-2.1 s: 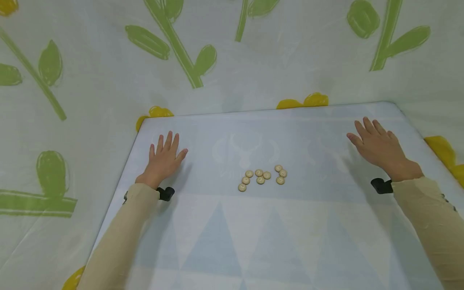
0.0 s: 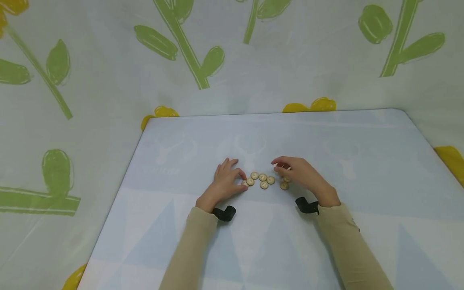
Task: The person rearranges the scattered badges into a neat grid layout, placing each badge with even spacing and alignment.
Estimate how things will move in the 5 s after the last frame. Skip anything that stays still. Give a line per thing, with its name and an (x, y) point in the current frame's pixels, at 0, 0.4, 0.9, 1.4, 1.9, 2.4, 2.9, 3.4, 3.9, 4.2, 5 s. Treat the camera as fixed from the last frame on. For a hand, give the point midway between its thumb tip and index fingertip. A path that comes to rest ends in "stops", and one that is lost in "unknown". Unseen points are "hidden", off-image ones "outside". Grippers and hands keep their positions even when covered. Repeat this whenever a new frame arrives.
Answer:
round cream badge: (250, 182) (250, 182) (250, 181) (250, 181) (250, 181) (252, 179) (255, 175) (258, 172) (260, 168) (259, 166) (254, 163)
right hand: (273, 168) (262, 171) (251, 179) (249, 182) (251, 183) (253, 181) (254, 178) (256, 173) (260, 167) (259, 166) (254, 164)

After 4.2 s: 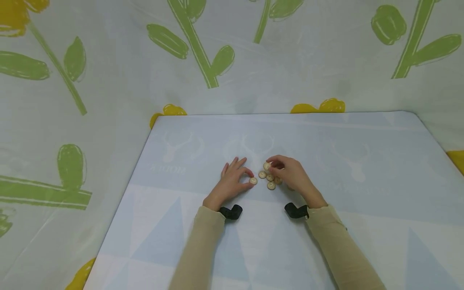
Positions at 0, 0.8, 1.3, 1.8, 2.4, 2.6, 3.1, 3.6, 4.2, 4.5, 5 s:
round cream badge: (267, 166) (262, 163) (258, 164) (256, 164) stops
right hand: (267, 166) (262, 164) (258, 165) (256, 165) stops

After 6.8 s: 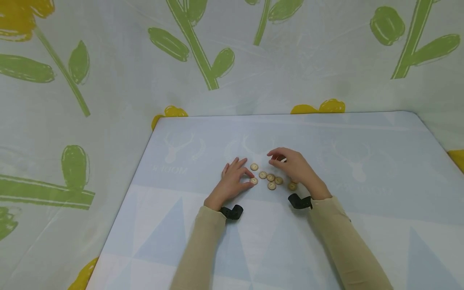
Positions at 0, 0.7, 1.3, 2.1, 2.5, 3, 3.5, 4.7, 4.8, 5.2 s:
round cream badge: (262, 175) (262, 175) (262, 175) (263, 175) (263, 175) (264, 175) (264, 174) (267, 166) stops
right hand: (268, 160) (267, 163) (262, 173) (261, 177) (262, 177) (262, 176) (262, 175) (265, 166) stops

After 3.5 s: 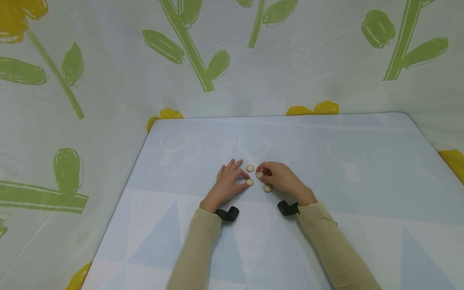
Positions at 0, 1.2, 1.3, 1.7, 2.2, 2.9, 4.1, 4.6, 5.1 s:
round cream badge: (260, 175) (263, 167) (263, 167) (262, 165) (261, 162) (256, 159) (250, 157) stops
right hand: (258, 176) (261, 167) (261, 167) (261, 165) (259, 162) (254, 158) (250, 157) stops

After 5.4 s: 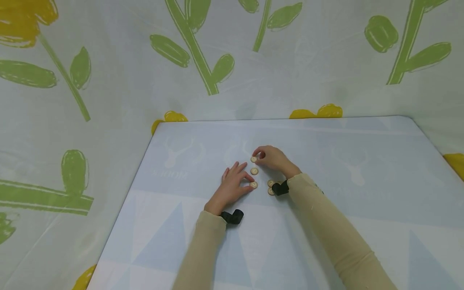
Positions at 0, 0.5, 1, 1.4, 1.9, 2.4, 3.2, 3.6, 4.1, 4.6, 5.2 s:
right hand: (253, 159) (253, 160) (253, 160) (253, 160) (254, 159) (255, 157) (264, 159) (266, 165) (268, 170) (266, 177) (267, 181)

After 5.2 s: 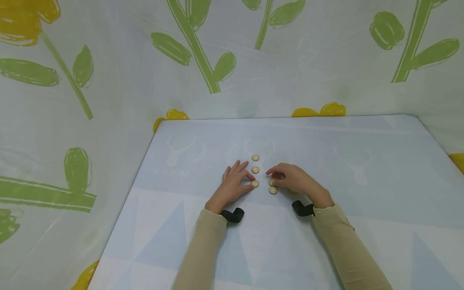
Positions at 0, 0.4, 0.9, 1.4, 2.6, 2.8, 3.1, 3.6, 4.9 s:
round cream badge: (272, 182) (272, 182) (273, 181) (273, 180) (272, 175) (273, 173) (272, 173) (272, 170) (272, 159)
right hand: (268, 180) (269, 183) (271, 183) (270, 182) (270, 176) (271, 174) (270, 172) (270, 169) (271, 159)

